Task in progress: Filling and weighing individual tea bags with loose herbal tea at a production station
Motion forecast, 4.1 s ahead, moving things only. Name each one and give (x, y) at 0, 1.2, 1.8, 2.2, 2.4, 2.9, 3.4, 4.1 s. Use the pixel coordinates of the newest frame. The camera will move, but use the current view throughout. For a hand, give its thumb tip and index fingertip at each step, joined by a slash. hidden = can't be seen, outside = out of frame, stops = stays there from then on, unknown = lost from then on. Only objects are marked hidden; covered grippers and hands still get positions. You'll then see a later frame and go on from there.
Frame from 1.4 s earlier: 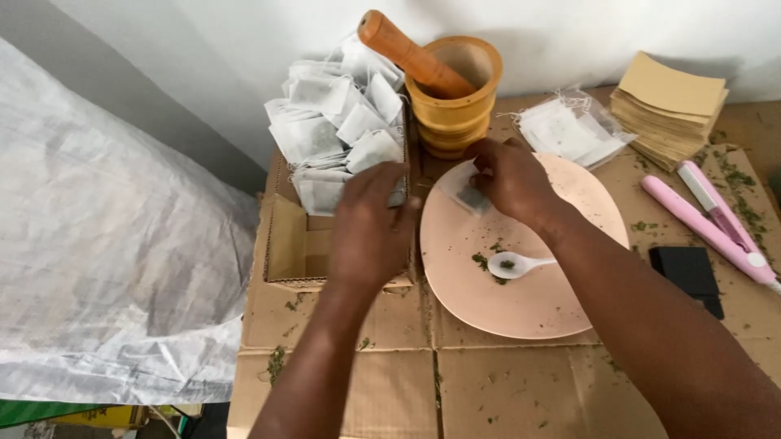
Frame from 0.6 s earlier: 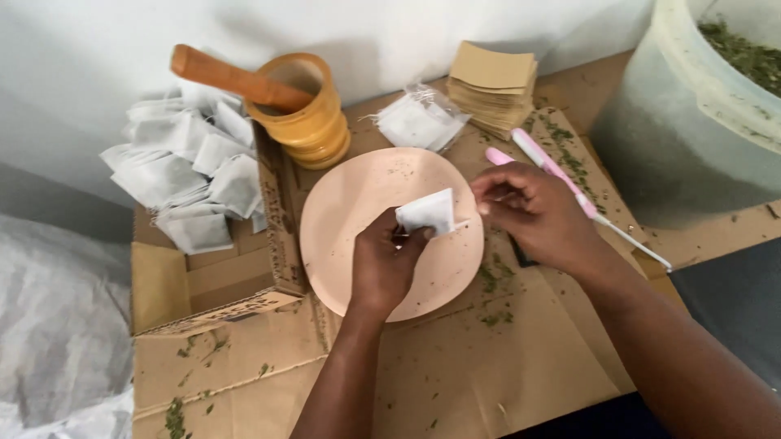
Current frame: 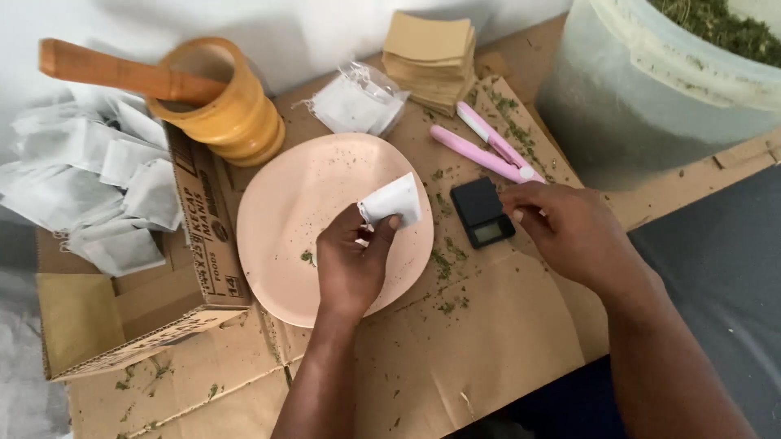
white drawstring tea bag: (393, 202) (412, 219) (420, 219) (428, 219) (428, 223) (435, 216) (491, 176) (475, 190)
left hand: (393, 219)/(393, 213) (407, 232)/(401, 224) (414, 235)/(407, 215) (414, 231)/(409, 216) (406, 229)/(404, 223) (406, 229)/(404, 224) (391, 226)/(394, 218) (390, 226)/(393, 218)
right hand: (518, 214)/(504, 202) (507, 187)/(497, 180) (458, 220)/(453, 199) (446, 225)/(442, 211) (441, 222)/(434, 218) (455, 216)/(451, 209) (515, 168)/(507, 157) (506, 176)/(498, 167)

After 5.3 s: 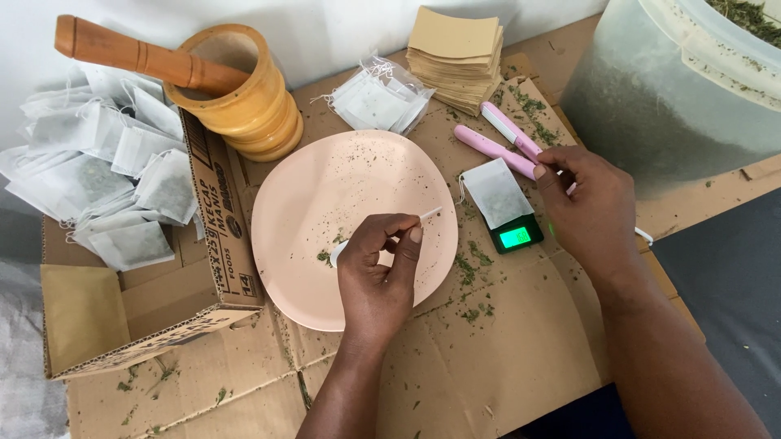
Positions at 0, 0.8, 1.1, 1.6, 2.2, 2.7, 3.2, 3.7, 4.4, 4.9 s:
white drawstring tea bag: (497, 193) (497, 193) (490, 193) (488, 193) (478, 181) (364, 209) (355, 211) (387, 228) (363, 230) (320, 220)
white plastic spoon: (386, 235) (386, 235) (386, 235) (386, 235) (386, 235) (386, 235) (386, 235) (386, 235) (384, 242) (358, 238)
left hand: (412, 228)/(417, 221) (411, 226)/(416, 220) (411, 227)/(413, 221) (407, 228)/(411, 219) (414, 229)/(405, 208) (359, 216)/(349, 206) (337, 213)/(342, 216) (387, 236)/(380, 221) (353, 222)/(353, 227) (302, 213)/(312, 215)
right hand: (545, 162)/(541, 156) (540, 166)/(537, 157) (512, 183)/(518, 168) (507, 180)/(500, 166) (512, 176)/(495, 157) (423, 245)/(407, 211) (412, 237)/(402, 215) (416, 229)/(413, 206) (411, 249)/(398, 224) (413, 237)/(398, 229)

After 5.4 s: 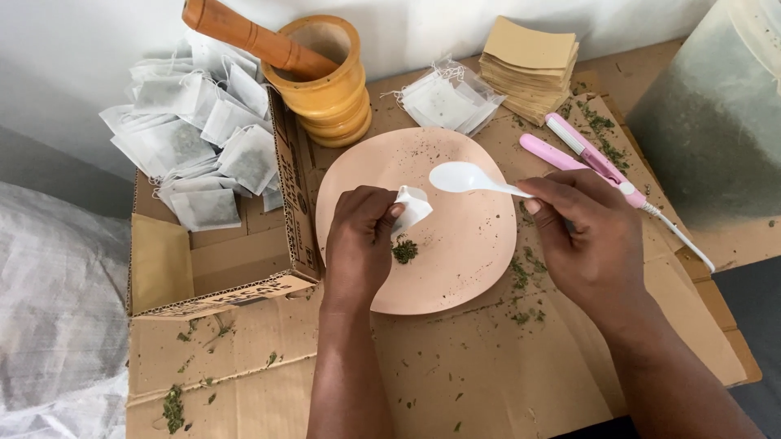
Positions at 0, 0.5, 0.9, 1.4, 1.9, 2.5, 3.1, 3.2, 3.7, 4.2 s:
white drawstring tea bag: (411, 209) (419, 219) (416, 206) (433, 209) (430, 212) (425, 209) (420, 211) (414, 208) (390, 193) (378, 176)
white plastic spoon: (481, 182) (462, 212) (470, 202) (472, 211) (468, 216) (462, 214) (462, 214) (466, 212) (471, 204) (432, 228)
left hand: (394, 204)/(400, 209) (408, 208)/(418, 191) (399, 219)/(383, 170) (410, 218)/(407, 185) (404, 211)/(405, 183) (399, 208)/(399, 178) (395, 209)/(395, 181) (388, 208)/(388, 179) (363, 197)/(355, 171) (363, 197)/(347, 163)
right hand: (539, 200)/(522, 182) (526, 218)/(493, 210) (534, 215)/(505, 199) (522, 217)/(498, 207) (509, 224)/(489, 209) (508, 224)/(489, 208) (509, 223)/(492, 209) (512, 221)/(495, 208) (521, 217)/(504, 203) (483, 232)/(467, 224)

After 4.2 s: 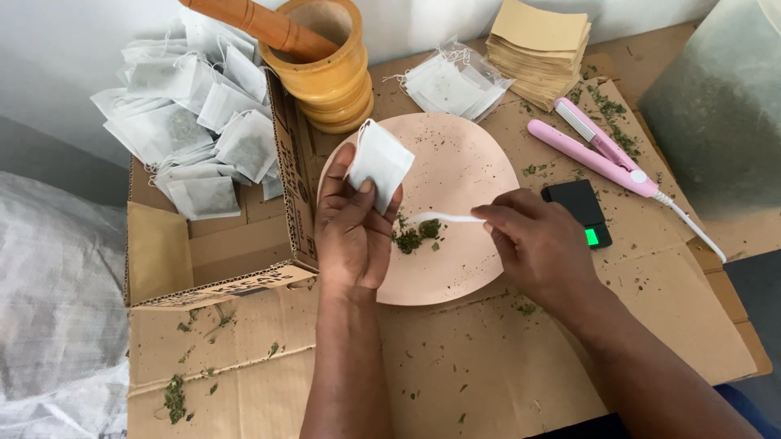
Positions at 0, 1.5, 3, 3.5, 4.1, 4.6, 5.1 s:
white drawstring tea bag: (381, 163) (410, 181) (441, 192) (452, 188) (444, 189) (424, 182) (385, 168)
white plastic spoon: (437, 217) (490, 174) (485, 191) (494, 195) (491, 196) (494, 183) (473, 204)
left hand: (366, 185)/(349, 149) (392, 184)/(382, 157) (412, 222)/(419, 158) (431, 206)/(425, 166) (418, 200)/(412, 163) (398, 196)/(389, 159) (376, 189)/(353, 152)
right hand: (490, 222)/(472, 213) (551, 189)/(533, 175) (543, 198)/(520, 194) (538, 204)/(517, 192) (537, 204)/(522, 190) (544, 194)/(532, 180) (525, 218)/(507, 204)

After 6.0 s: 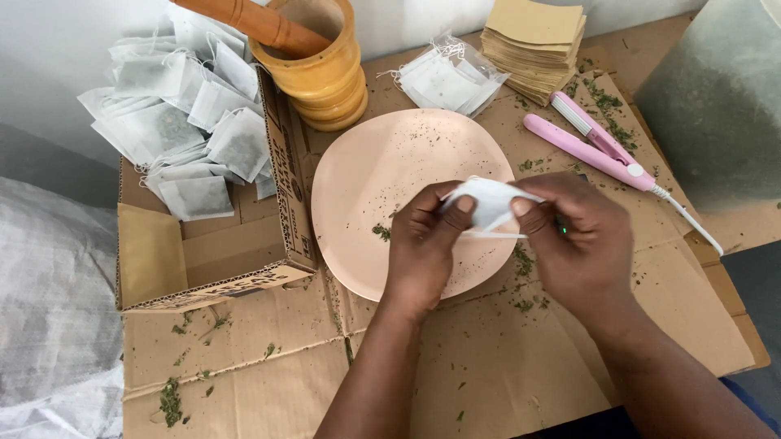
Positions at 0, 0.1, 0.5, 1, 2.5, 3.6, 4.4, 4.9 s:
white drawstring tea bag: (488, 202) (495, 194) (484, 197) (484, 195) (522, 224) (507, 213) stops
left hand: (466, 199)/(467, 190) (471, 200)/(473, 177) (465, 201)/(476, 198) (459, 197)/(474, 195) (516, 229)/(509, 212) (498, 218)/(500, 212) stops
right hand: (513, 198)/(511, 186) (526, 192)/(518, 180) (519, 194)/(511, 185) (521, 194)/(519, 177) (563, 219)/(555, 208) (614, 204)/(591, 193) (619, 217)/(573, 179) (630, 180)/(616, 169)

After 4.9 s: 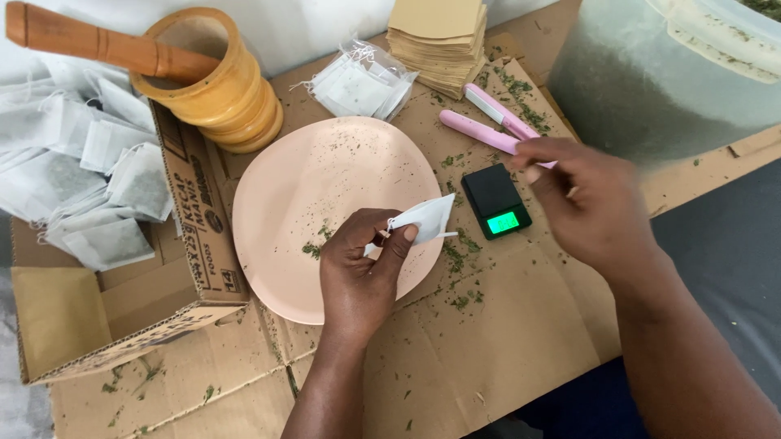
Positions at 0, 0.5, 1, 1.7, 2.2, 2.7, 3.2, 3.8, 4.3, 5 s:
white drawstring tea bag: (425, 218) (425, 219) (426, 219) (438, 229) (502, 164) (490, 174) stops
right hand: (529, 168)/(515, 159) (528, 181)/(518, 167) (531, 207)/(517, 190) (464, 236)/(454, 218) (523, 158)/(515, 157) (519, 163)/(510, 159) (544, 148)/(541, 134) (540, 151)/(540, 133) (538, 152)/(536, 137) (517, 149)/(511, 136)

